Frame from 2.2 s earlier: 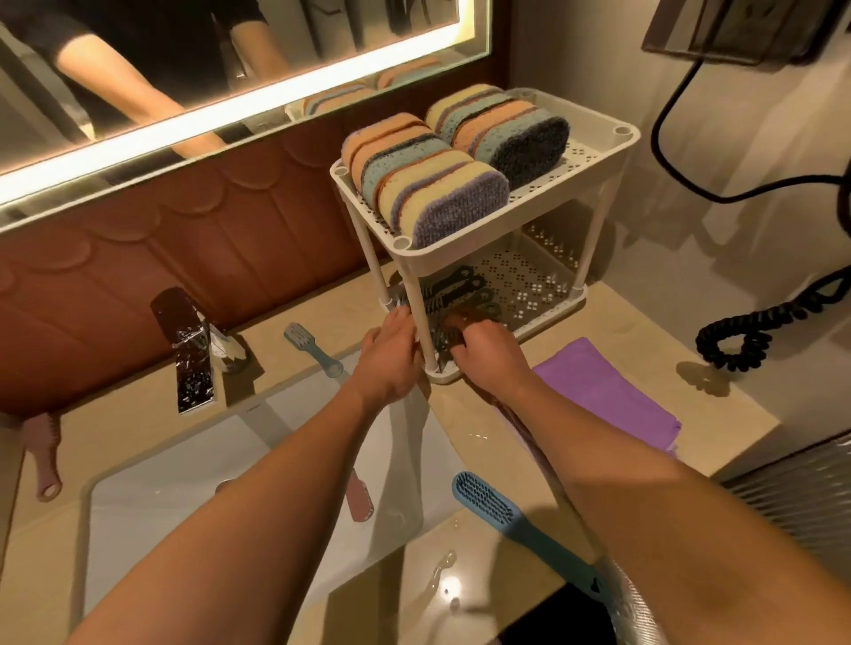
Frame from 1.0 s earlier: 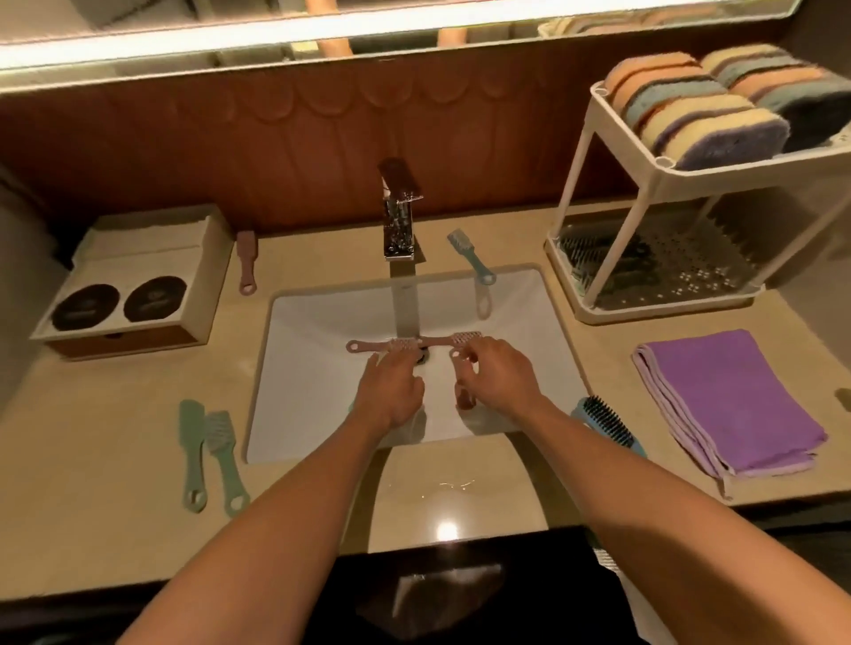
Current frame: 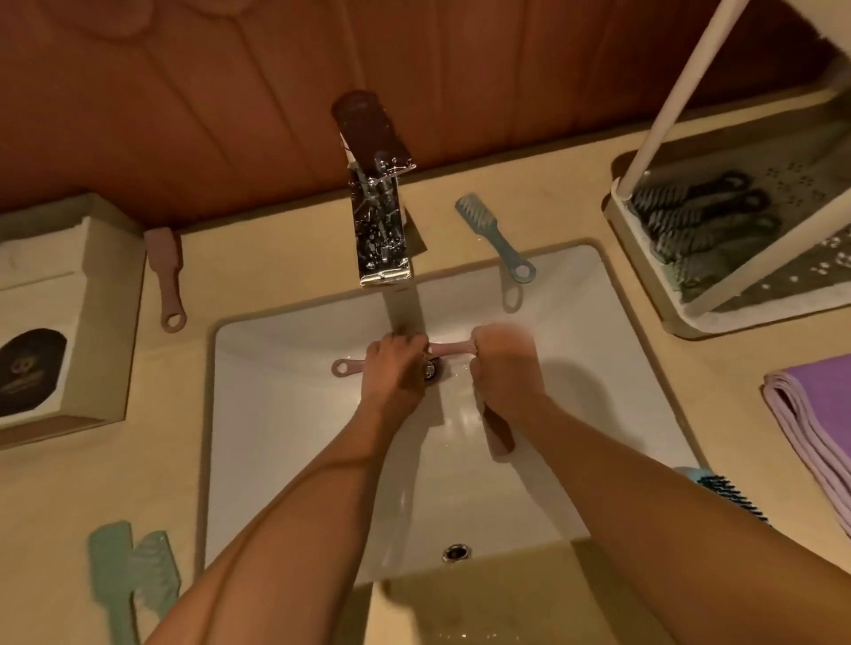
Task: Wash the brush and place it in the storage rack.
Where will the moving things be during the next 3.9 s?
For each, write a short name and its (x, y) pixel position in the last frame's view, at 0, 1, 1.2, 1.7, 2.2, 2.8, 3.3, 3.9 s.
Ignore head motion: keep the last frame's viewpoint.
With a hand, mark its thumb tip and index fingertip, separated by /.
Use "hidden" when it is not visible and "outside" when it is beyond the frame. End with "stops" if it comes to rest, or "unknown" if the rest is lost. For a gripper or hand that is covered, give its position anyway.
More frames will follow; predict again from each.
small pink brush: (359, 366) (469, 387) (483, 432) (601, 464) (693, 354) (680, 283) (682, 283) (695, 276)
small pink brush: (465, 347) (502, 346) (525, 354) (683, 378) (794, 320) (746, 289) (761, 295) (791, 282)
left hand: (420, 365)/(423, 348) (479, 402)/(475, 374) (520, 417)/(512, 391) (672, 440)/(684, 407) (696, 369)/(696, 333) (691, 292)/(695, 257) (702, 292)/(704, 256) (710, 286)/(715, 259)
right hand: (489, 368)/(484, 355) (488, 363)/(504, 298) (525, 356)/(527, 314) (684, 331)/(690, 287) (777, 323)/(798, 300) (754, 298)/(732, 291) (753, 302)/(741, 312) (744, 308)/(739, 319)

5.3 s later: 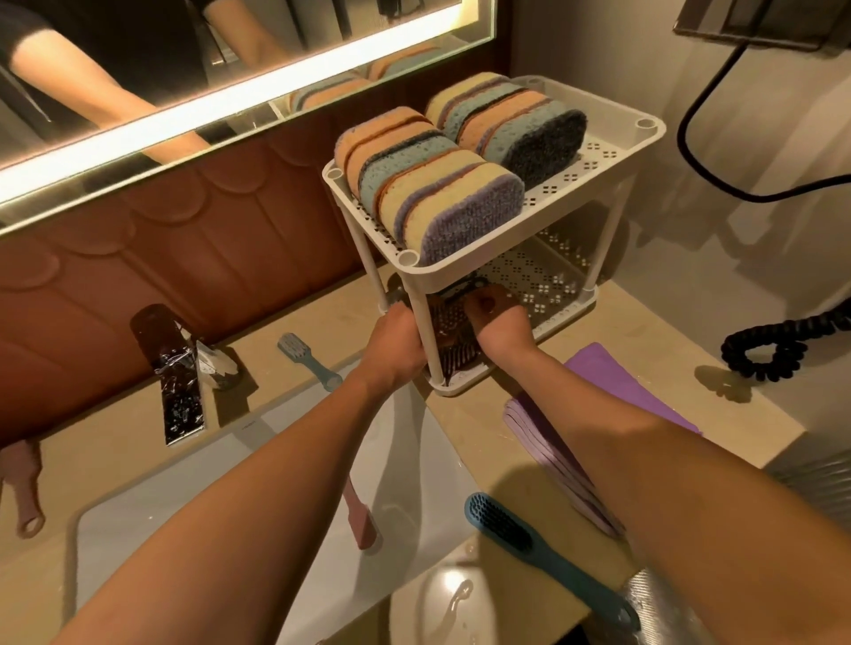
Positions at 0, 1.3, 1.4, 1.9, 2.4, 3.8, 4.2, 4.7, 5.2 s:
small pink brush: (453, 348) (474, 346) stops
small pink brush: (473, 319) (465, 356) (466, 357) (467, 356) (486, 355) stops
small pink brush: (355, 511) (355, 511) (355, 511) (355, 511) hidden (346, 502) (319, 512) (297, 531) (313, 470)
small green brush: hidden hidden hidden hidden (224, 613) (231, 566) (249, 533) (239, 543) (248, 523)
left hand: (457, 328)/(449, 318) (431, 349)/(436, 328) (432, 349)/(439, 329) (428, 358)/(416, 320) (387, 476)/(375, 428) (245, 564)/(237, 552) (260, 541)/(247, 537) (249, 550)/(249, 531) (264, 519)/(258, 479)
right hand: (468, 300)/(468, 301) (460, 357)/(433, 345) (461, 360)/(433, 350) (464, 374)/(452, 364) (440, 452)/(425, 419) (358, 557)/(347, 557) (332, 548)/(315, 551) (280, 543)/(283, 533) (296, 479)/(295, 473)

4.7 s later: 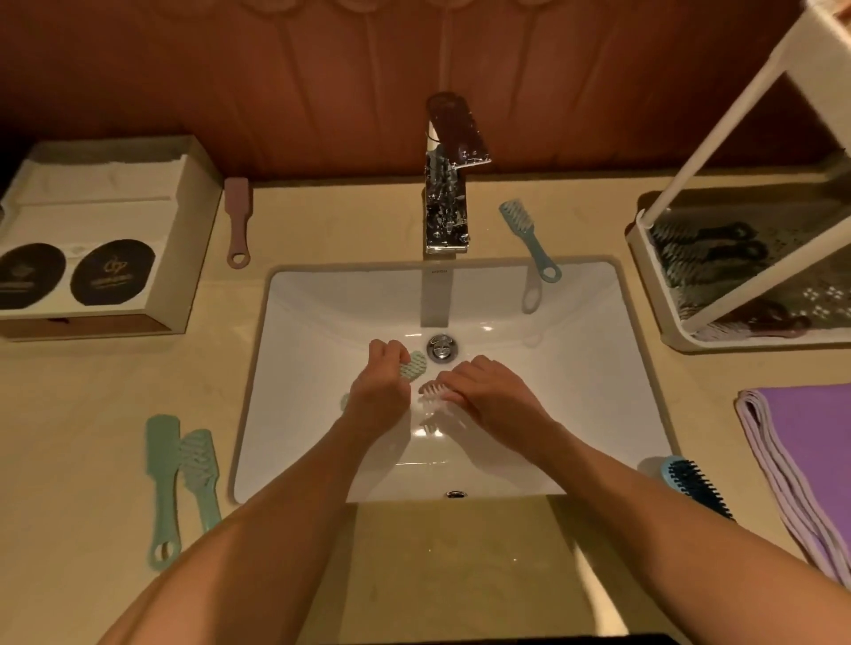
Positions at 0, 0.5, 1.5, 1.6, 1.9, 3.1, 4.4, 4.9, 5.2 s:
small pink brush: (445, 390) (516, 354) (788, 363) (808, 351) (842, 292) (750, 236) hidden hidden hidden
small green brush: (402, 371) (474, 362) (796, 397) (826, 385) outside (806, 288) (798, 249) hidden hidden
left hand: (398, 381)/(404, 366) (468, 365)/(476, 326) (763, 383)/(764, 354) (785, 379)/(786, 353) (816, 340)/(817, 322) (778, 304)/(762, 285) (775, 285)/(759, 247) (777, 306)/(745, 270) (772, 306)/(746, 272)
right hand: (444, 391)/(441, 384) (521, 346)/(508, 341) (777, 370)/(769, 329) (810, 353)/(807, 312) (837, 308)/(827, 307) (741, 236)/(744, 208) (771, 235)/(767, 228) (749, 250)/(737, 230) (742, 257)/(755, 224)

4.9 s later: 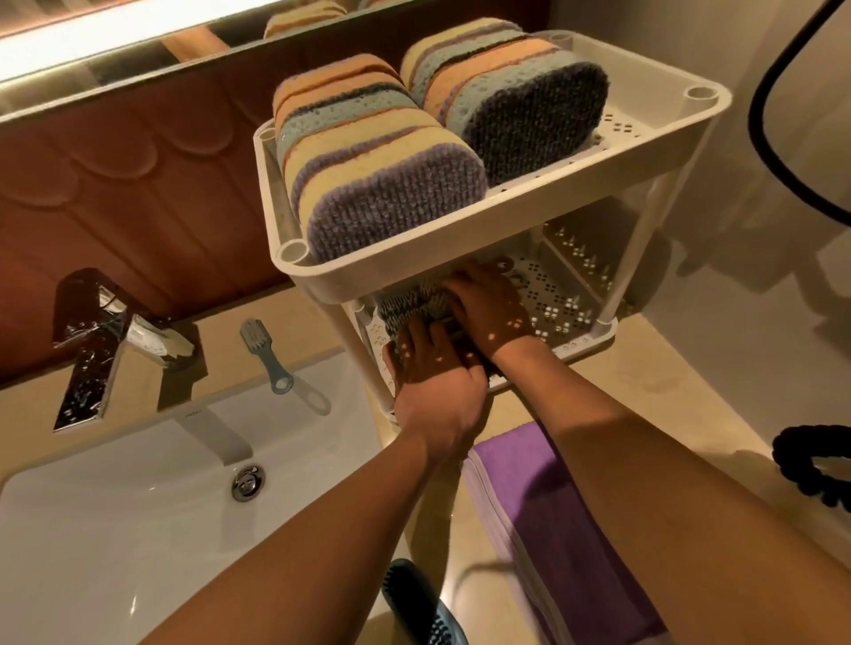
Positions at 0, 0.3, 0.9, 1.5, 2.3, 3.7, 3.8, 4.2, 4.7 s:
small teal brush: (266, 355) (266, 355) (266, 355) (266, 355) (266, 355) (266, 355) (266, 355) (255, 345) (234, 361)
left hand: (471, 352)/(445, 324) (470, 353)/(447, 325) (471, 359)/(445, 330) (471, 357)/(446, 324) (473, 351)/(470, 340) (197, 471)/(196, 415) (198, 457)/(204, 406) (209, 433)/(215, 385) (195, 432)/(198, 385)
right hand: (451, 302)/(440, 285) (452, 308)/(455, 274) (447, 319)/(442, 284) (446, 320)/(445, 288) (480, 329)/(469, 291) (216, 445)/(221, 410) (222, 432)/(225, 399) (229, 366)/(244, 340) (222, 365)/(221, 351)

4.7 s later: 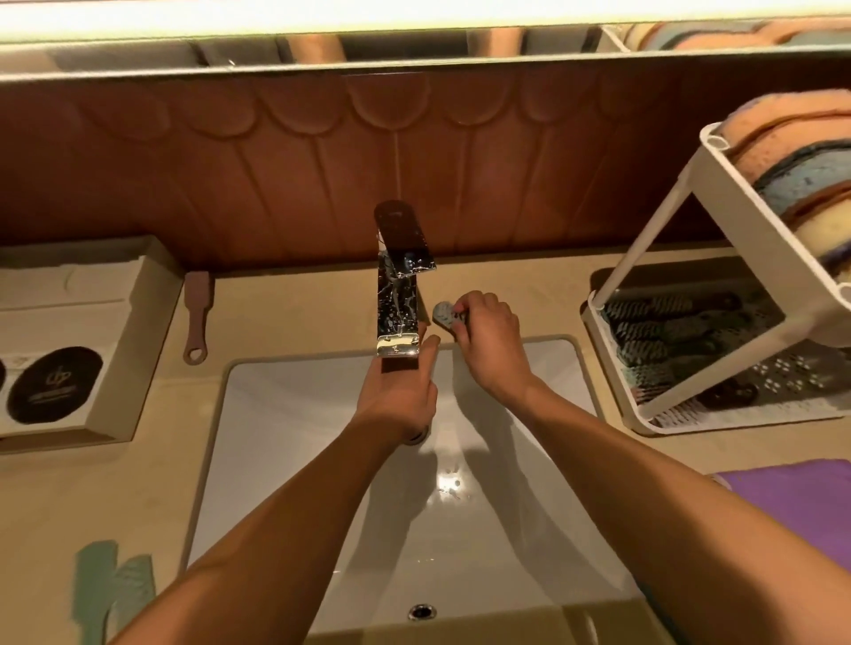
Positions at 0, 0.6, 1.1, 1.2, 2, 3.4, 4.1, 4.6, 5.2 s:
small teal brush: (452, 318) (371, 373) (277, 337) (271, 328) (267, 325) (745, 446) (733, 343) (716, 342) (753, 354)
small pink brush: (197, 315) (197, 315) (197, 315) (196, 303) (238, 317) (690, 486) (755, 406) (743, 402) (763, 435)
left hand: (429, 378)/(429, 334) (336, 410)/(344, 378) (235, 356)/(239, 331) (224, 342)/(225, 314) (224, 338)/(222, 299) (715, 503)/(710, 470) (761, 416)/(758, 410) (739, 399)/(730, 410) (775, 412)/(777, 391)
right hand: (461, 322)/(459, 308) (372, 381)/(368, 374) (278, 342)/(273, 330) (270, 331)/(268, 318) (267, 330)/(262, 316) (757, 467)/(731, 415) (705, 371)/(698, 356) (702, 355)/(681, 341) (758, 383)/(727, 371)

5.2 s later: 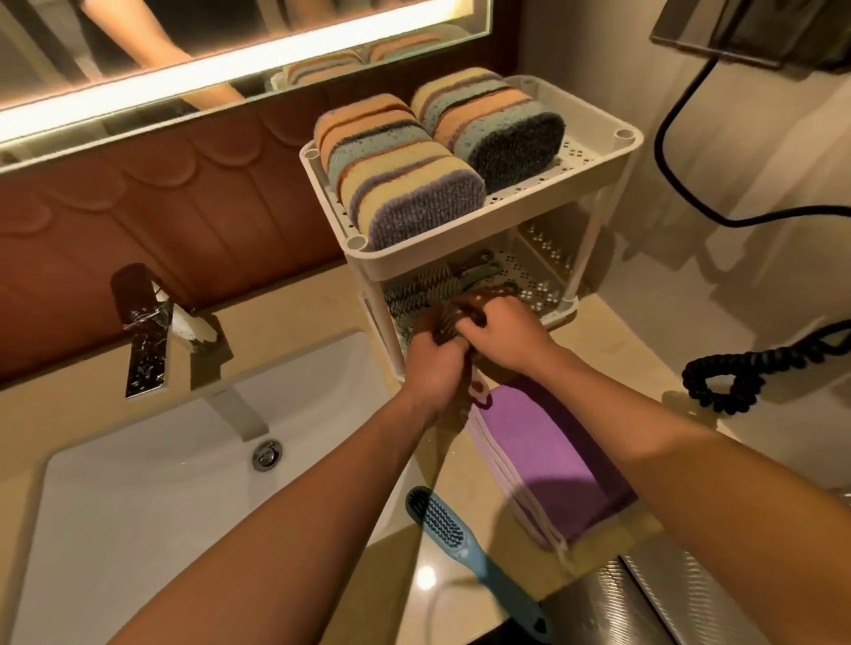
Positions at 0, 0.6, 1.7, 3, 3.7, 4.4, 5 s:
small pink brush: (464, 356) (471, 330) (467, 298) hidden hidden hidden hidden
small green brush: outside outside outside outside outside outside (180, 511)
small green brush: outside outside outside outside outside (12, 626) (253, 461)
left hand: (465, 336)/(468, 319) (451, 353)/(457, 334) (449, 407)/(456, 363) outside outside outside (209, 503)/(175, 474)
right hand: (456, 318)/(455, 315) (478, 321)/(465, 310) (458, 353)/(453, 332) (41, 624)/(21, 602) outside outside (228, 482)/(220, 468)

